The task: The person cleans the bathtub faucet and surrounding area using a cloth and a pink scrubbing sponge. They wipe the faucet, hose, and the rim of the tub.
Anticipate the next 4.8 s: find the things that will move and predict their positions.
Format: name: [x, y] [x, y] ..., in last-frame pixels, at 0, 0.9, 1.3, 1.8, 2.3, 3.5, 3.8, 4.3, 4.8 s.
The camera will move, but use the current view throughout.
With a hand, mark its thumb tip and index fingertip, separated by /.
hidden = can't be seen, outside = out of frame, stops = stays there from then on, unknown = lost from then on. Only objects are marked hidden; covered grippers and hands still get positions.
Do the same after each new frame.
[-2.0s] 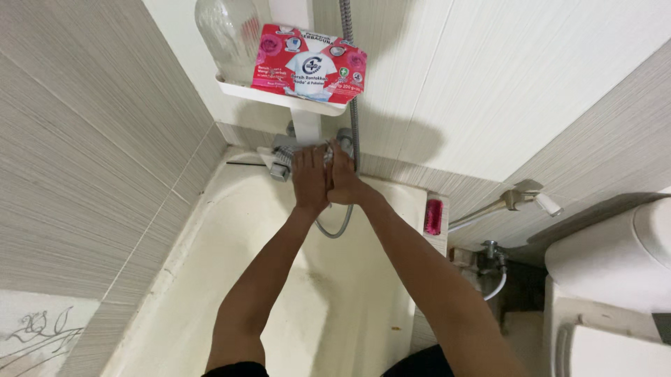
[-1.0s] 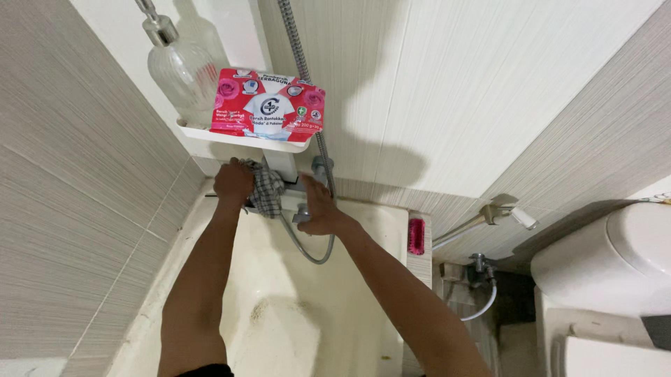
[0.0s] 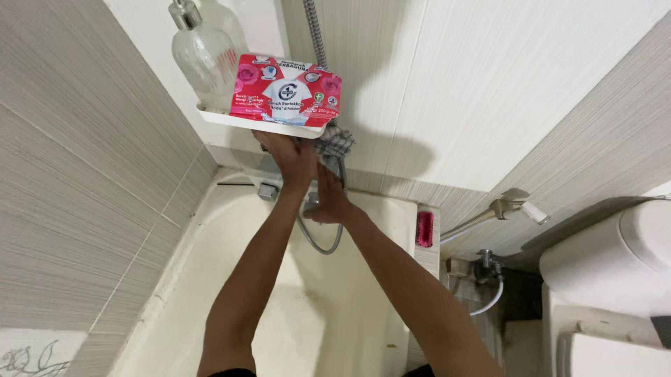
grey checkered cloth: [333, 143] [322, 158] [318, 153] [324, 159] [333, 173] [303, 188] [309, 184] [269, 171] [315, 193]
left hand: [300, 133]/[265, 116] [306, 156]/[302, 162] [289, 172]/[298, 172] [288, 162]/[284, 161] [298, 162]/[288, 162] [290, 177]/[288, 154] [311, 208]/[309, 171] [272, 186]/[263, 166] [311, 189]/[308, 176]
right hand: [305, 216]/[320, 164] [310, 184]/[333, 161] [324, 175]/[319, 167] [344, 178]/[335, 162] [337, 198]/[336, 179] [301, 193]/[302, 172] [313, 179]/[311, 157] [334, 195]/[323, 179] [335, 195]/[324, 176]

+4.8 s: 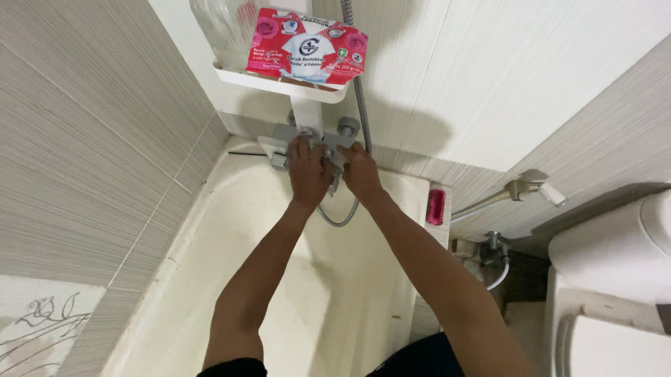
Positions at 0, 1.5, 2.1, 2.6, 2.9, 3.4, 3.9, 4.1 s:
grey checkered cloth: [329, 163] [326, 157] [339, 153] [292, 137] [346, 150] [404, 137] [414, 122] [414, 133]
metal shower hose: [367, 138] [367, 138] [367, 138] [367, 138] [357, 127] [379, 137] [421, 168] [415, 168]
left hand: [325, 159]/[323, 145] [320, 163]/[323, 142] [337, 163]/[338, 147] [300, 152]/[299, 131] [347, 139]/[330, 117] [372, 141]/[370, 111] [408, 177]/[413, 157] [403, 183]/[405, 167]
right hand: [348, 167]/[339, 147] [349, 167]/[343, 149] [351, 168]/[345, 148] [365, 187]/[359, 164] [334, 181]/[362, 128] [413, 140]/[418, 120] [399, 128]/[421, 119] [403, 143]/[426, 125]

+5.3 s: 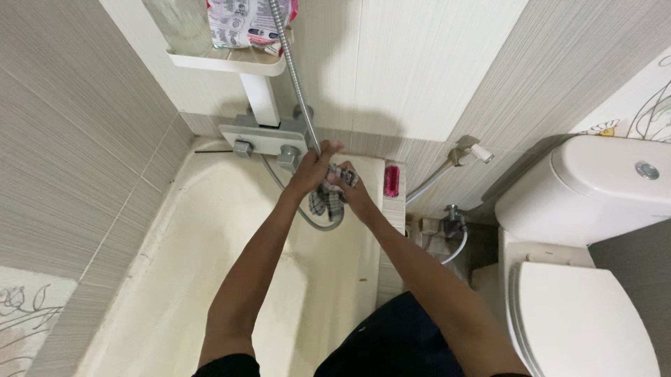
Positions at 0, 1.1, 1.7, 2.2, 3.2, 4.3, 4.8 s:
grey checkered cloth: [332, 191] [336, 143] [343, 157] [341, 153] [330, 174] [254, 181] [266, 157]
metal shower hose: [316, 147] [338, 95] [363, 108] [369, 123] [354, 150] [311, 141] [298, 138]
left hand: [334, 145]/[339, 145] [362, 50]/[367, 75] [377, 119]/[376, 113] [349, 142]/[367, 118] [327, 183]/[340, 155] [242, 180]/[244, 167] [261, 156]/[257, 145]
right hand: [330, 175]/[334, 172] [322, 147]/[338, 124] [330, 148]/[333, 139] [339, 146]/[337, 142] [326, 164]/[323, 172] [267, 167]/[269, 155] [264, 144]/[270, 140]

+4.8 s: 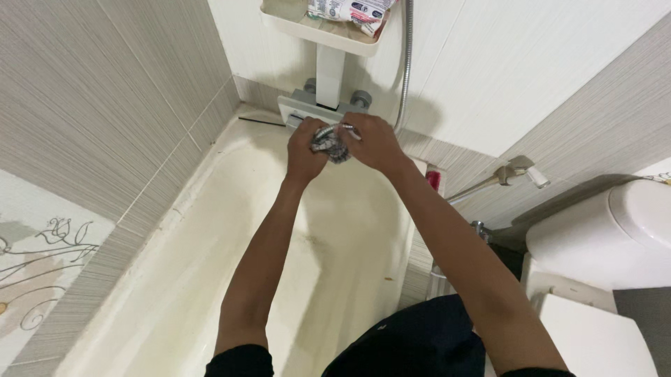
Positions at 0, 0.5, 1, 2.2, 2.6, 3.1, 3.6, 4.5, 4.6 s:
grey checkered cloth: [331, 145] [307, 162] [311, 158] [340, 146] [333, 146] [344, 148] [341, 158] [332, 155] [340, 145]
metal shower hose: [377, 132] [366, 121] [386, 114] [397, 159] [397, 160] [396, 157] [398, 156] stops
left hand: [326, 142]/[325, 131] [311, 158]/[296, 146] [314, 167]/[301, 152] [347, 148]/[341, 135] [319, 142]/[313, 143] [351, 163]/[343, 153] [338, 167]/[328, 165] [330, 145]/[318, 136] [343, 140]/[330, 122]
right hand: [339, 131]/[344, 128] [342, 120]/[351, 118] [376, 114]/[383, 121] [361, 205]/[361, 203] [362, 207]/[363, 205] [363, 210]/[362, 207] [365, 210]/[365, 207] [370, 211]/[369, 208] [370, 209]/[370, 206]

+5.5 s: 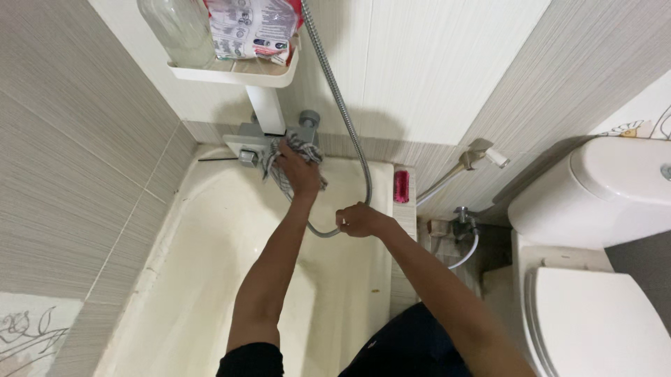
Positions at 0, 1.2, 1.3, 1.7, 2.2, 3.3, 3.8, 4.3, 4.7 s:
grey checkered cloth: [294, 159] [261, 163] [253, 168] [231, 158] [246, 153] [244, 151] [260, 167] [296, 155] [320, 164]
metal shower hose: [366, 168] [361, 165] [359, 165] [360, 165] [352, 166] [354, 163] [360, 162] [323, 158] [309, 162]
left hand: [311, 163]/[286, 138] [249, 136]/[232, 131] [236, 139]/[222, 135] [263, 147]/[245, 133] [275, 158]/[259, 137] [273, 147]/[254, 142] [248, 140]/[236, 138] [307, 151]/[287, 154] [327, 155]/[314, 154]
right hand: [341, 229]/[343, 227] [349, 228]/[349, 226] [348, 227]/[348, 224] [347, 227]/[346, 225] [336, 229]/[337, 227] [333, 223]/[333, 220] [341, 222]/[340, 219] [329, 218]/[329, 218] [378, 208]/[368, 193]

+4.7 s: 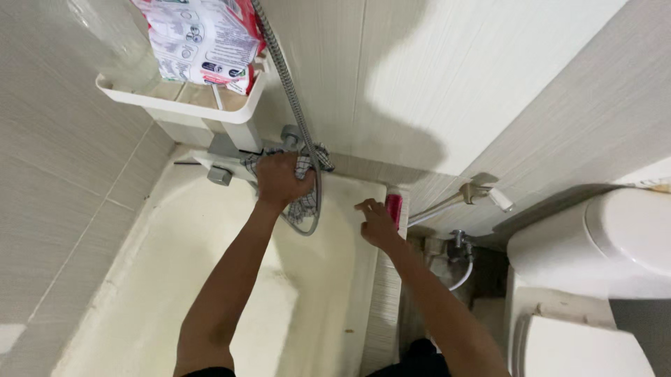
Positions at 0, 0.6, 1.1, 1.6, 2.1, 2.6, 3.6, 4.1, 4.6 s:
grey checkered cloth: [302, 178] [306, 163] [299, 198] [340, 297] [346, 286] [354, 340] [352, 355] [353, 351] [348, 360]
pink scrubbing sponge: [394, 208] [394, 221] [389, 216] [376, 223] [375, 209] [387, 213] [365, 187] [357, 185] [339, 179]
left hand: [311, 169]/[296, 167] [304, 159]/[293, 152] [312, 216]/[286, 207] [368, 293]/[346, 278] [369, 276]/[346, 269] [378, 320]/[357, 317] [373, 337]/[350, 333] [371, 334]/[352, 331] [364, 336]/[351, 344]
right hand: [366, 225]/[357, 208] [401, 230]/[387, 210] [395, 228]/[386, 205] [385, 231]/[369, 208] [376, 211]/[367, 193] [384, 215]/[377, 199] [363, 194]/[350, 180] [350, 187]/[343, 177] [338, 181]/[329, 171]

